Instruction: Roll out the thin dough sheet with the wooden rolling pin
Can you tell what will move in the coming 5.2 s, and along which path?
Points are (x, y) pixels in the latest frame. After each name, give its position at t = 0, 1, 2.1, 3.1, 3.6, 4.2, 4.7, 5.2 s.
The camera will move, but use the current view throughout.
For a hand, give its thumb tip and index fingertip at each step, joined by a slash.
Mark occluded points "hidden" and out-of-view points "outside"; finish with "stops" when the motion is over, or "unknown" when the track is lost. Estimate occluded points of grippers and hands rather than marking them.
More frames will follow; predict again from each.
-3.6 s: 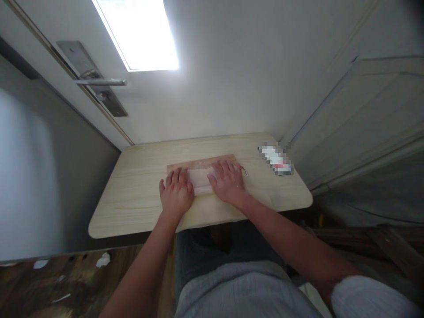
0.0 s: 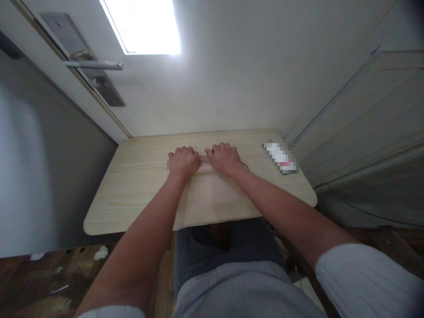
wooden rolling pin: (205, 166) (205, 164) (203, 162) (208, 176) (224, 191) (227, 183) (224, 168) (222, 166)
left hand: (195, 153)/(192, 155) (193, 144)/(189, 151) (192, 138)/(188, 144) (202, 174)/(196, 168) (215, 199)/(212, 190) (223, 183)/(216, 167) (220, 163)/(215, 154) (218, 158)/(212, 157)
right hand: (207, 150)/(214, 152) (204, 141)/(214, 149) (201, 138)/(211, 145) (210, 175)/(214, 166) (237, 193)/(235, 185) (235, 181)/(238, 166) (230, 162)/(232, 153) (228, 156)/(230, 151)

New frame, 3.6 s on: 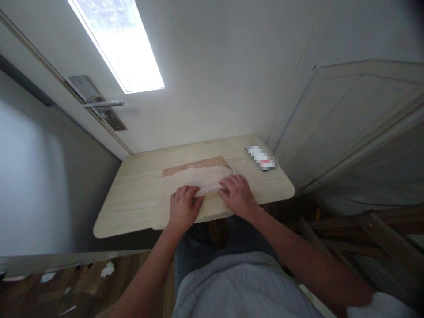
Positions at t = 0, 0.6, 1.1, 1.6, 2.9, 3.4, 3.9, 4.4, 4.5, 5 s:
wooden rolling pin: (209, 190) (212, 183) (210, 172) (209, 171) (207, 169) (207, 168) (206, 167) (206, 165) (206, 165) (208, 168)
left hand: (201, 197)/(199, 190) (207, 183)/(202, 171) (205, 167)/(202, 161) (204, 164)/(200, 163) (199, 157)/(197, 161) (199, 153)/(196, 161) (199, 150)/(195, 158) (198, 145)/(194, 153) (198, 145)/(194, 153) (201, 158)/(198, 156)
right hand: (220, 191)/(218, 184) (218, 181)/(221, 168) (214, 166)/(216, 159) (212, 161)/(215, 157) (210, 155)/(216, 156) (208, 152)/(216, 155) (207, 150)/(216, 155) (207, 148)/(216, 152) (207, 147)/(216, 152) (212, 156)/(217, 156)

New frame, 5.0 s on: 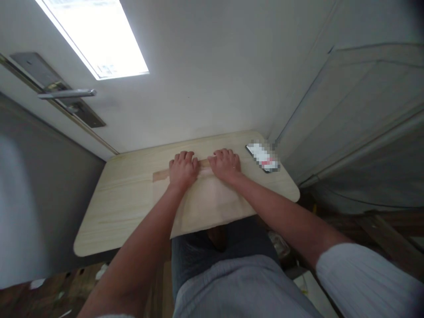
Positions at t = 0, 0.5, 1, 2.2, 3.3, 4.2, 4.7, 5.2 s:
wooden rolling pin: (205, 170) (213, 192) (194, 198) (169, 184) (166, 179) (168, 180) (175, 191) (169, 176)
left hand: (197, 159)/(194, 156) (208, 199)/(204, 186) (186, 208)/(184, 199) (161, 183)/(161, 175) (157, 171)/(158, 173) (160, 179)/(159, 171) (167, 193)/(165, 181) (161, 172)/(161, 165)
right hand: (210, 157)/(216, 156) (219, 199)/(223, 181) (204, 206)/(205, 188) (171, 178)/(175, 164) (167, 166)/(169, 158) (170, 174)/(174, 163) (178, 190)/(183, 173) (169, 170)/(173, 159)

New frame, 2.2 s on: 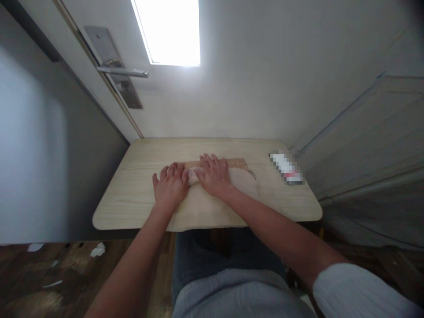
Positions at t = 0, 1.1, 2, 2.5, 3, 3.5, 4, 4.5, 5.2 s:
wooden rolling pin: (192, 176) (187, 171) (191, 171) (198, 184) (192, 167) (190, 163) (199, 182) (209, 200) (227, 186)
left hand: (187, 173)/(185, 165) (181, 161)/(180, 163) (186, 168)/(183, 161) (192, 183)/(189, 172) (186, 162)/(185, 156) (184, 157)/(183, 152) (194, 181)/(191, 170) (201, 208)/(202, 197) (224, 193)/(220, 178)
right hand: (196, 170)/(200, 157) (191, 158)/(193, 151) (195, 166)/(199, 156) (202, 183)/(207, 167) (194, 161)/(198, 152) (192, 157)/(196, 148) (200, 181)/(207, 165) (219, 207)/(219, 190) (235, 184)/(239, 171)

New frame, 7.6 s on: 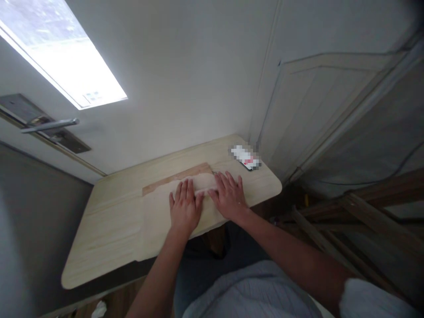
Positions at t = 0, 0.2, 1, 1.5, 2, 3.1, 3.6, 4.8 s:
wooden rolling pin: (205, 192) (203, 186) (200, 167) (206, 186) (198, 198) (189, 177) (187, 170) (188, 175)
left hand: (202, 194)/(193, 181) (200, 182)/(192, 172) (196, 162)/(193, 158) (203, 187)/(198, 178) (195, 203)/(192, 194) (183, 173)/(182, 167) stops
right hand: (210, 190)/(215, 175) (206, 179)/(211, 168) (202, 161)/(206, 154) (209, 184)/(211, 171) (205, 194)/(206, 181) (190, 166)/(193, 159) (188, 163)/(193, 158) (189, 165)/(194, 161)

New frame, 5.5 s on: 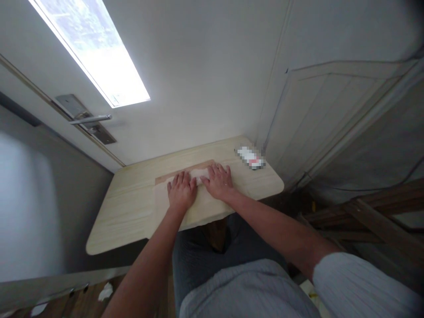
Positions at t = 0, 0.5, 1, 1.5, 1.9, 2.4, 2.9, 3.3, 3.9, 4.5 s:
wooden rolling pin: (199, 180) (198, 178) (195, 169) (193, 163) (194, 168) (202, 191) (190, 200) (183, 194) (179, 180) (177, 178)
left hand: (194, 180)/(189, 173) (193, 175)/(190, 170) (190, 166)/(188, 161) (188, 162)/(189, 161) (189, 164)/(188, 161) (198, 191)/(195, 183) (185, 208)/(183, 200) (180, 196)/(173, 186) (171, 174)/(169, 169) (167, 168)/(166, 172)
right hand: (202, 176)/(207, 167) (200, 171)/(206, 164) (195, 161)/(200, 154) (192, 158)/(199, 152) (195, 161)/(201, 154) (204, 189)/(209, 174) (197, 192)/(199, 180) (185, 184)/(191, 172) (176, 166)/(184, 160) (175, 158)/(185, 160)

